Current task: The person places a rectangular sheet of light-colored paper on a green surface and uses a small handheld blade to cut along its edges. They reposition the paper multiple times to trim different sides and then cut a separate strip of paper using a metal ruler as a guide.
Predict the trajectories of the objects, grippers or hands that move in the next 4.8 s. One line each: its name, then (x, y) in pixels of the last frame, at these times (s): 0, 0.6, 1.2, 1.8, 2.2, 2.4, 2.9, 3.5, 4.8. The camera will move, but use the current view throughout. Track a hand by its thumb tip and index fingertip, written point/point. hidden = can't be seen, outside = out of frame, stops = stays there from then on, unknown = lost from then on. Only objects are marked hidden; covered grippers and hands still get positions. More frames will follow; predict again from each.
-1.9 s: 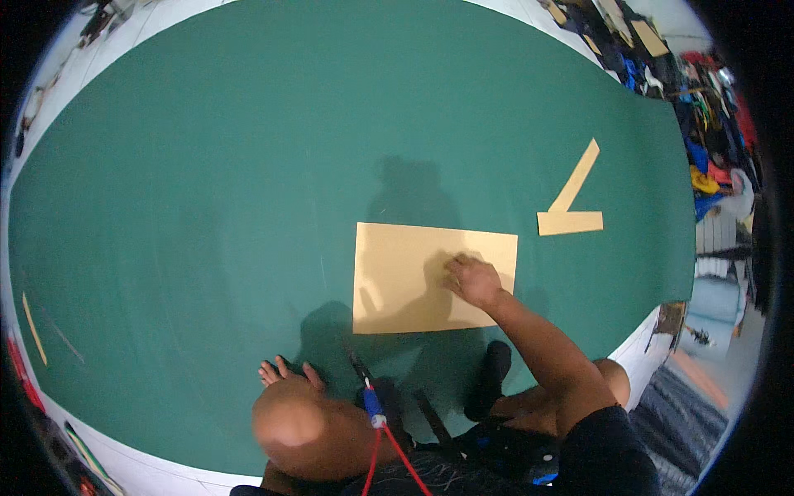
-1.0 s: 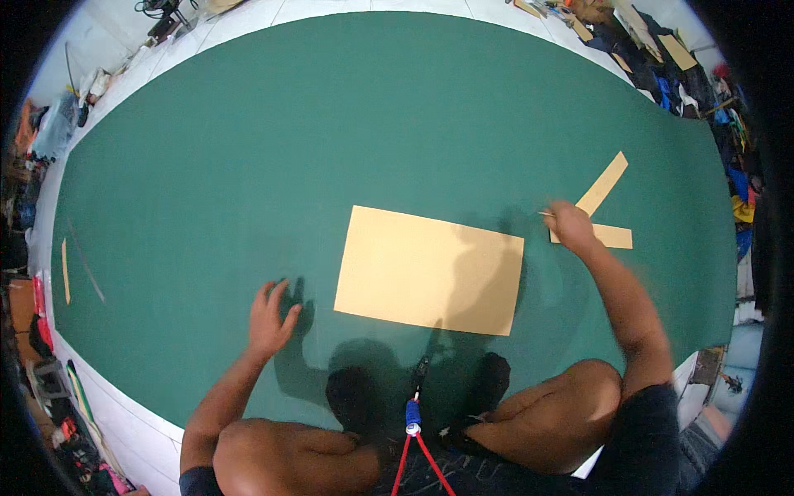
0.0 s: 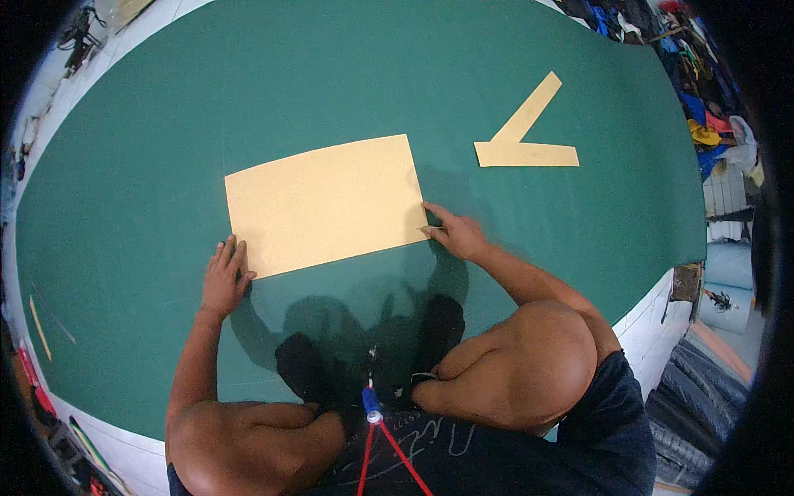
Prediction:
small thin handheld blade: (431, 228) (433, 228) (443, 226) (446, 226) (448, 226) (446, 226) (440, 225) (434, 229) (390, 148)
left hand: (252, 276)/(242, 242) (254, 278)/(243, 245) (244, 262)/(236, 232) (250, 269)/(243, 236) (251, 268)/(244, 233) (250, 270)/(243, 236) (247, 273)/(238, 240) (243, 275)/(235, 241) (252, 270)/(253, 214)
right hand: (426, 232)/(428, 205) (429, 233)/(427, 205) (438, 232)/(436, 203) (442, 230)/(440, 201) (442, 230)/(441, 202) (441, 230)/(440, 202) (434, 231)/(433, 205) (430, 234)/(427, 207) (385, 163)/(389, 158)

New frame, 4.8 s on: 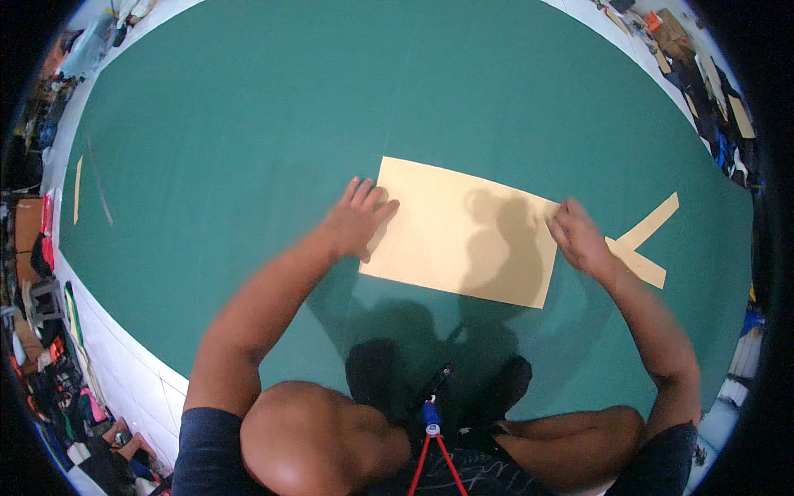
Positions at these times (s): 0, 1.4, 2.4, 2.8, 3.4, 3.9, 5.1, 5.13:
small thin handheld blade: (555, 213) (475, 176) (498, 184) (554, 201) (569, 211) (563, 212) (543, 290) (541, 294)
left hand: (365, 256)/(392, 203) (407, 240)/(429, 189) (404, 241)/(442, 201) (433, 253)/(444, 201) (428, 251)/(458, 207) (426, 250)/(475, 214) (421, 244)/(472, 210) (421, 243)/(472, 209)
right hand: (546, 226)/(548, 221) (463, 176)/(463, 173) (497, 184)/(498, 182) (551, 201)/(550, 200) (568, 208)/(566, 208) (562, 214)/(563, 211) (539, 300)/(540, 290) (537, 305)/(538, 294)

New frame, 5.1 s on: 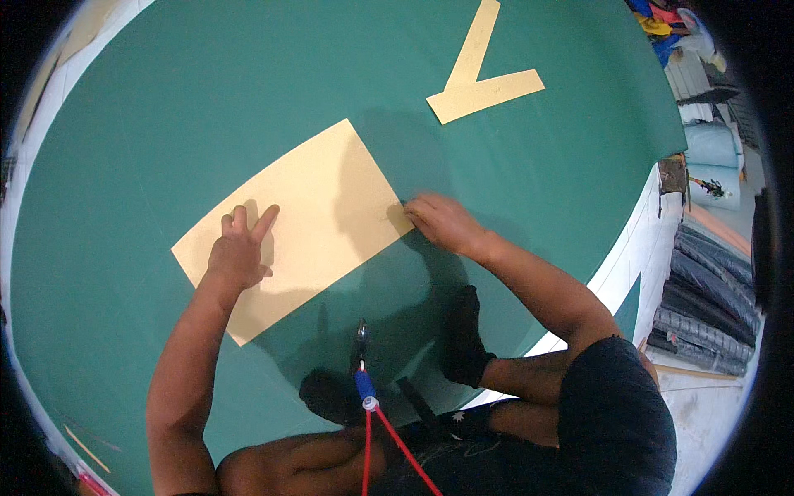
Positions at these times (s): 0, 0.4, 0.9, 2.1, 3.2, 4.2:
rectangular tan paper sheet: (295, 229) (295, 229) (295, 229) (295, 229) (223, 185) (282, 74)
small thin handheld blade: (408, 208) (406, 224) (376, 135) (462, 205) (323, 227) (378, 90)
left hand: (262, 276)/(271, 208) (263, 277)/(273, 206) (265, 279)/(275, 208) (265, 273)/(267, 206) (184, 340)/(174, 329) (274, 313)/(264, 308)
right hand: (413, 222)/(406, 210) (421, 231)/(416, 219) (374, 140)/(372, 134) (468, 215)/(460, 204) (318, 236)/(296, 220) (370, 95)/(365, 80)

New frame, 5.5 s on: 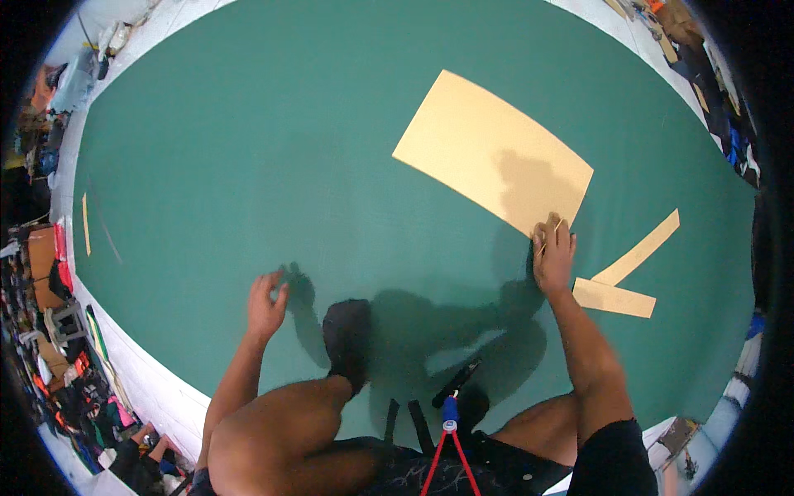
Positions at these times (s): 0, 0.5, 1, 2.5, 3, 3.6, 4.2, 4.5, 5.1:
rectangular tan paper sheet: (499, 153) (457, 175) (450, 178) stops
small thin handheld blade: (550, 234) (527, 232) (525, 230) (555, 235) (557, 236) (566, 240) stops
left hand: (287, 286)/(281, 273) (359, 193)/(348, 163) (359, 204)/(360, 178) (343, 196)/(342, 162) (345, 196)/(345, 164) (352, 197)/(354, 165) stops
right hand: (539, 238)/(549, 222) (506, 241)/(519, 223) (509, 233)/(519, 224) (526, 234)/(555, 220) (530, 235)/(557, 220) (540, 238)/(562, 225) stops

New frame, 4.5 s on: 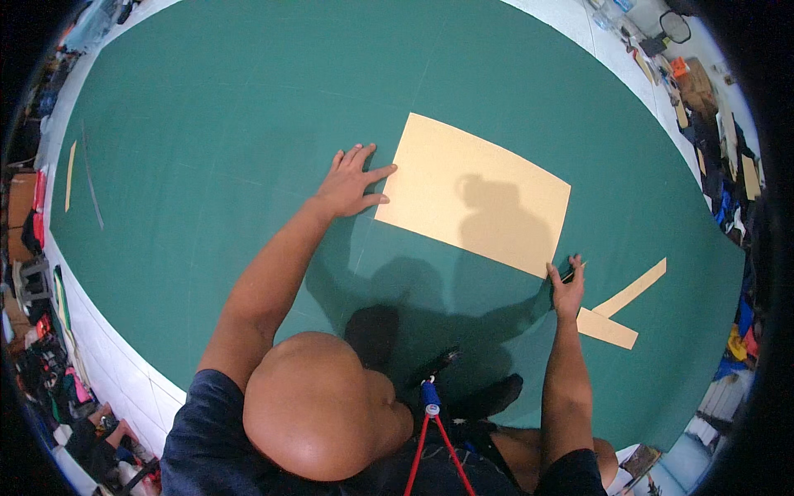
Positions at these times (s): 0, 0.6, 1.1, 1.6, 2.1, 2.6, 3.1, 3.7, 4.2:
small thin handheld blade: (573, 270) (573, 273) (574, 275) (566, 271) (567, 271) (568, 274) (570, 272) (572, 264) (581, 247)
left hand: (384, 201)/(393, 167) (383, 204)/(393, 168) (379, 201)/(388, 167) (364, 197)/(376, 164) (368, 198)/(377, 164) (376, 201)/(386, 165) (378, 203)/(387, 167) (377, 197)/(410, 162) (425, 203)/(436, 155)
right hand: (551, 267)/(571, 257) (550, 267)/(571, 259) (548, 270)/(568, 260) (540, 265)/(564, 257) (540, 265)/(564, 257) (545, 268)/(567, 259) (546, 267)/(568, 259) (542, 266)/(570, 255) (563, 237)/(581, 233)

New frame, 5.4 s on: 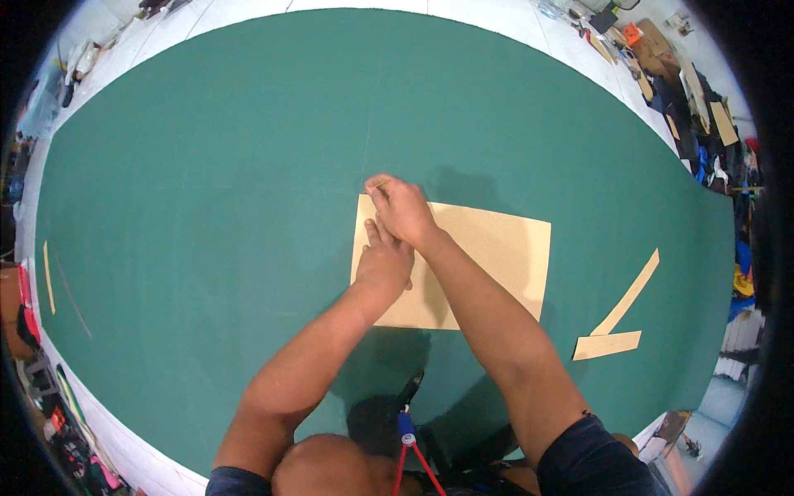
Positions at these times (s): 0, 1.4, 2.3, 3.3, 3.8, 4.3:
small thin handheld blade: (373, 187) (528, 217) (553, 225) (552, 233) (544, 268) (538, 307)
left hand: (403, 283)/(400, 227) (401, 287)/(412, 224) (395, 288)/(405, 223) (390, 286)/(403, 221) (383, 280)/(400, 217) (381, 277)/(402, 216)
right hand: (372, 190)/(372, 187) (518, 215)/(520, 213) (553, 222)/(552, 222) (549, 233)/(549, 230) (543, 274)/(543, 269) (537, 313)/(538, 305)

